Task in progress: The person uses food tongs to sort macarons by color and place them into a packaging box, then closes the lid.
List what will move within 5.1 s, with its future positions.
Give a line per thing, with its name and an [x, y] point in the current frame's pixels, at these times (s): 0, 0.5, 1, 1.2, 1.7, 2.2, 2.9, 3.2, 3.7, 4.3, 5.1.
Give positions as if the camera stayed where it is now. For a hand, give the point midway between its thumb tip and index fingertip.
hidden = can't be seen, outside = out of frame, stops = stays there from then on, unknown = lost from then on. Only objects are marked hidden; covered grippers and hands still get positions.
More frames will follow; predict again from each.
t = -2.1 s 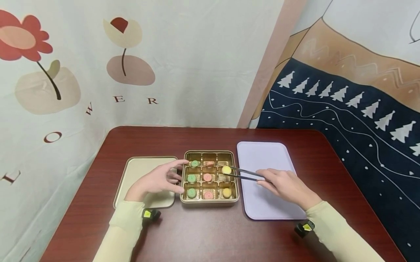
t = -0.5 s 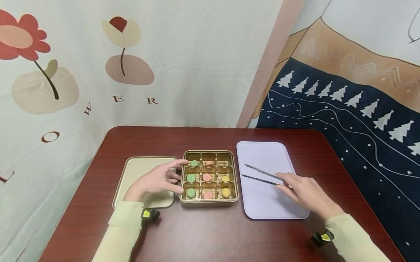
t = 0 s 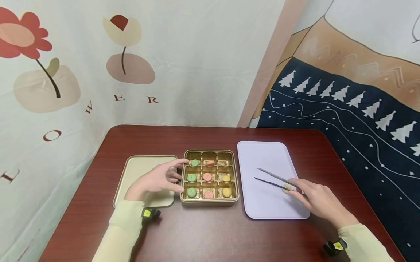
metal food tongs: [289, 186] [302, 193] [311, 199] [315, 202] [316, 202] [315, 203] [314, 200] [313, 196] [313, 188] [292, 176] [257, 167]
yellow macaron: [287, 188] [287, 188] [287, 188] [287, 188] [287, 187] [286, 188] [285, 184] [285, 181] [283, 172] [263, 163] [228, 158]
right hand: [284, 189] [297, 196] [307, 204] [310, 205] [313, 206] [311, 206] [310, 204] [309, 201] [307, 192] [287, 179] [251, 170]

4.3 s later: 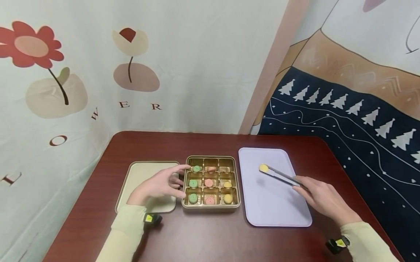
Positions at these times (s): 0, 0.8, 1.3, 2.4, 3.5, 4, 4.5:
metal food tongs: [293, 182] [258, 172] [254, 170] [261, 170] [306, 171] [325, 181] [329, 183]
yellow macaron: [264, 168] [229, 163] [226, 162] [226, 169] stops
right hand: [288, 185] [252, 175] [249, 173] [257, 174] [302, 174] [321, 181] [329, 188]

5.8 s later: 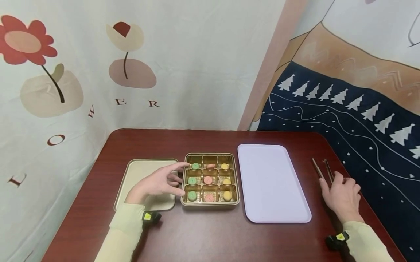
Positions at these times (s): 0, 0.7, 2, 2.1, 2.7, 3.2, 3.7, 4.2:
square gold tin lid: [148, 184] [148, 184] [148, 184] [148, 184] [148, 185] [146, 185] [142, 183] [138, 175]
left hand: [180, 178] [178, 173] [124, 183] [124, 185] [120, 184] [117, 180] [111, 177] [104, 170]
right hand: [325, 178] [278, 162] [175, 169] [172, 170] [167, 174] stops

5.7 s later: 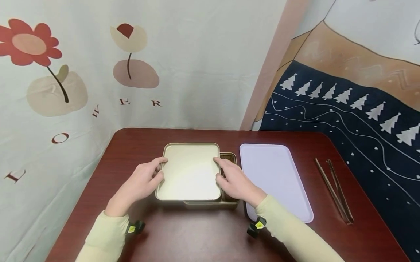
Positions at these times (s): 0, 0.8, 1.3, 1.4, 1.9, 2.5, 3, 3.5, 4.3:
square gold tin lid: [190, 171] [214, 174] [214, 174] [214, 174] [216, 167] [215, 161] [214, 171] [213, 174] [212, 177]
left hand: [158, 166] [183, 167] [183, 167] [182, 166] [181, 167] [184, 160] [183, 160] [183, 166] [182, 168]
right hand: [209, 165] [234, 170] [234, 167] [236, 166] [237, 169] [236, 154] [233, 168] [231, 172] [230, 169]

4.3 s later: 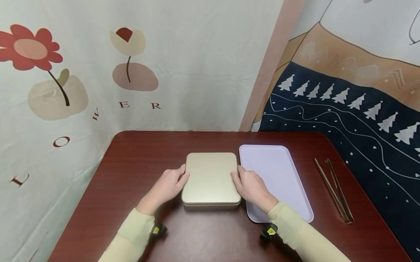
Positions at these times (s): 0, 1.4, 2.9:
left hand: [182, 169] [196, 162] [200, 177]
right hand: [229, 170] [214, 164] [213, 177]

